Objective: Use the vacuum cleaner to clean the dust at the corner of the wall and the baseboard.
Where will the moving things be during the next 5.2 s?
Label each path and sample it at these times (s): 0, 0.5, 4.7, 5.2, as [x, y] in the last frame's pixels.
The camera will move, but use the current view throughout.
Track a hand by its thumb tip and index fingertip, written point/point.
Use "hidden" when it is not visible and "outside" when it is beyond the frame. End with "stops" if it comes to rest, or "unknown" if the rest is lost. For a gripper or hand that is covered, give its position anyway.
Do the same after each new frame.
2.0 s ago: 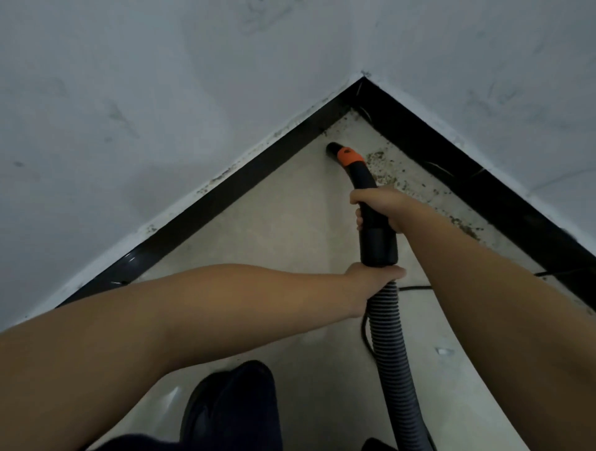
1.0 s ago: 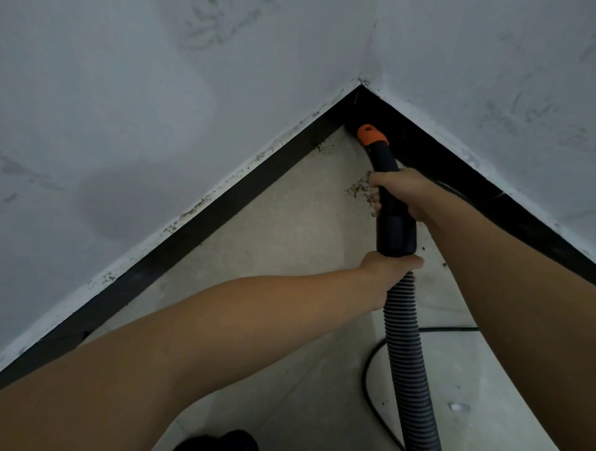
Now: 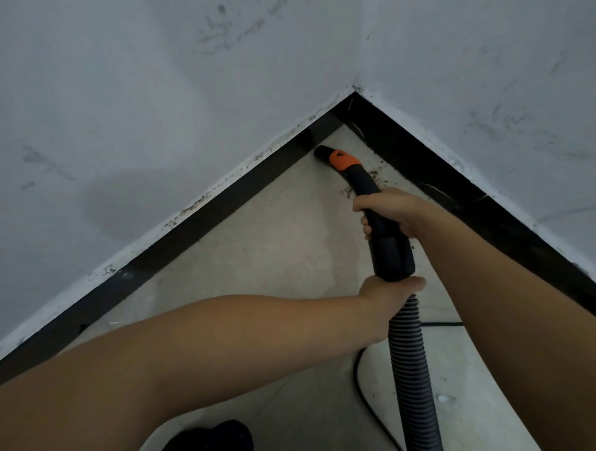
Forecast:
vacuum hose with black and orange nozzle: [392, 256] [372, 255] [324, 343] [373, 366]
left hand: [425, 280]/[406, 288] [397, 279]/[387, 291] unknown
right hand: [351, 212]/[357, 211] [344, 206]/[350, 206] [323, 280]/[332, 280] [376, 299]/[386, 302]

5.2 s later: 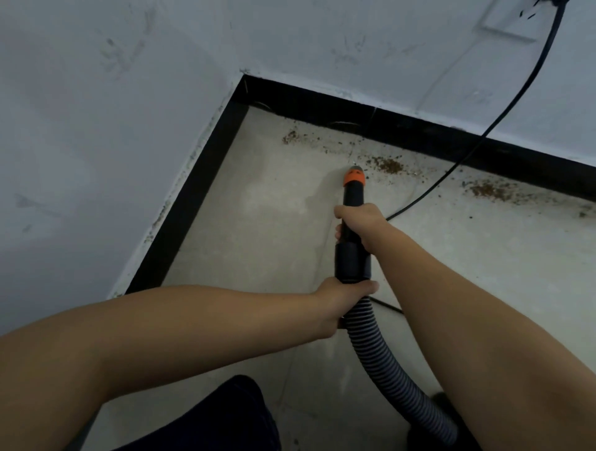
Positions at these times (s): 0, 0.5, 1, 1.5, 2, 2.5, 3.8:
vacuum hose with black and orange nozzle: [353, 260] [311, 239] [337, 235] [295, 233] [318, 221] [312, 211] [364, 232]
left hand: [378, 287]/[367, 287] [339, 253]/[332, 258] [356, 252]/[348, 253] [323, 243]/[315, 249] [338, 234]/[331, 238] [332, 224]/[326, 228] [385, 249]/[374, 251]
right hand: [334, 216]/[342, 216] [284, 196]/[292, 194] [319, 189]/[327, 189] [268, 190]/[276, 188] [301, 176]/[309, 176] [292, 167]/[299, 167] [348, 186]/[355, 186]

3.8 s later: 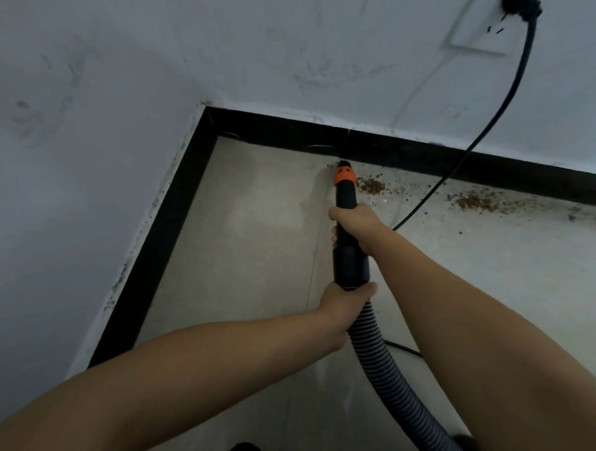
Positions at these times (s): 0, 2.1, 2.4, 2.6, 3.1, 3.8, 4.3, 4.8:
vacuum hose with black and orange nozzle: [351, 266] [353, 309] [367, 306] [388, 313] [367, 301] [394, 294] [372, 279] [423, 274]
left hand: [375, 285]/[363, 285] [379, 330]/[376, 333] [390, 326]/[379, 328] [412, 338]/[400, 335] [395, 323]/[380, 320] [414, 319]/[402, 316] [400, 296]/[385, 297] [445, 297]/[428, 294]
right hand: [328, 218]/[336, 216] [327, 258]/[335, 255] [347, 251]/[355, 252] [372, 254]/[379, 255] [344, 248]/[352, 246] [381, 240]/[389, 241] [349, 229]/[356, 227] [410, 224]/[417, 224]

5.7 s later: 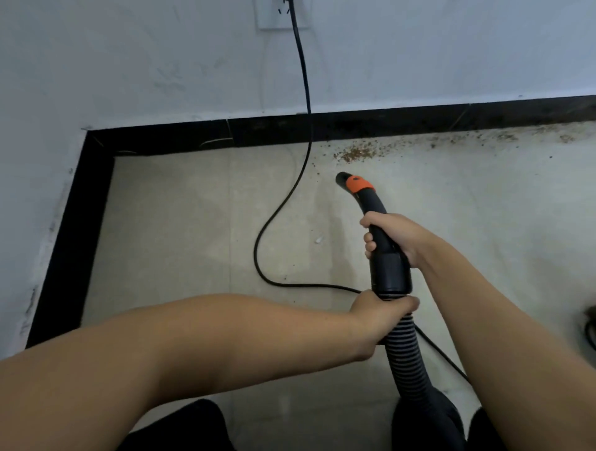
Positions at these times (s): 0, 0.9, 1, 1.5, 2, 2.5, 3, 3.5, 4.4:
vacuum hose with black and orange nozzle: [390, 272] [354, 260] [363, 259] [383, 259] [351, 246] [380, 234] [366, 230] [370, 228] [391, 209]
left hand: [416, 301]/[405, 299] [386, 282]/[374, 285] [392, 282]/[385, 285] [408, 285]/[398, 287] [380, 266]/[372, 270] [402, 256]/[394, 259] [389, 250]/[381, 252] [392, 245]/[386, 248] [410, 227]/[403, 229]
right hand: [357, 227]/[365, 226] [331, 220]/[335, 218] [340, 219]/[343, 218] [357, 219]/[364, 218] [326, 206]/[332, 205] [358, 195]/[364, 195] [344, 189]/[349, 189] [346, 188]/[350, 188] [373, 171]/[377, 173]

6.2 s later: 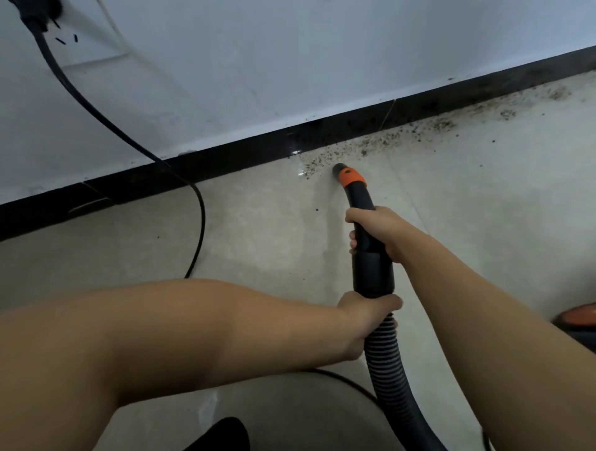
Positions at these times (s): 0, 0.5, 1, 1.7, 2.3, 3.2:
vacuum hose with black and orange nozzle: [372, 273] [355, 264] [394, 227] [346, 255] [382, 245] [398, 313]
right hand: [343, 222]/[349, 222] [323, 215]/[330, 214] [364, 185]/[370, 186] [306, 216]/[312, 214] [345, 204]/[351, 204] [351, 268]/[357, 266]

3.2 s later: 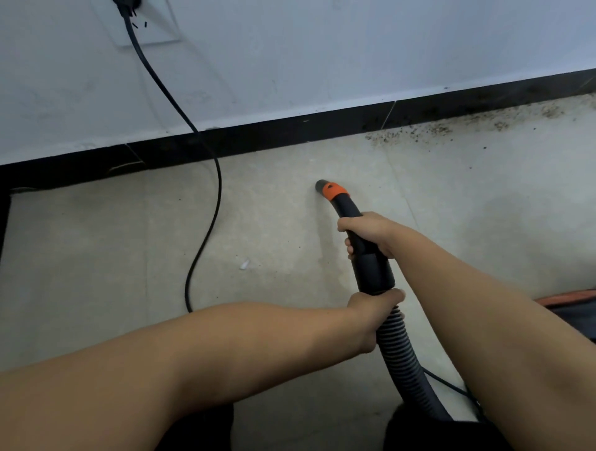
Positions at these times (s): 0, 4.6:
vacuum hose with black and orange nozzle: [373, 272] [452, 200]
left hand: [405, 299]/[396, 301] [473, 214]/[458, 226]
right hand: [338, 232]/[344, 230] [436, 164]/[438, 163]

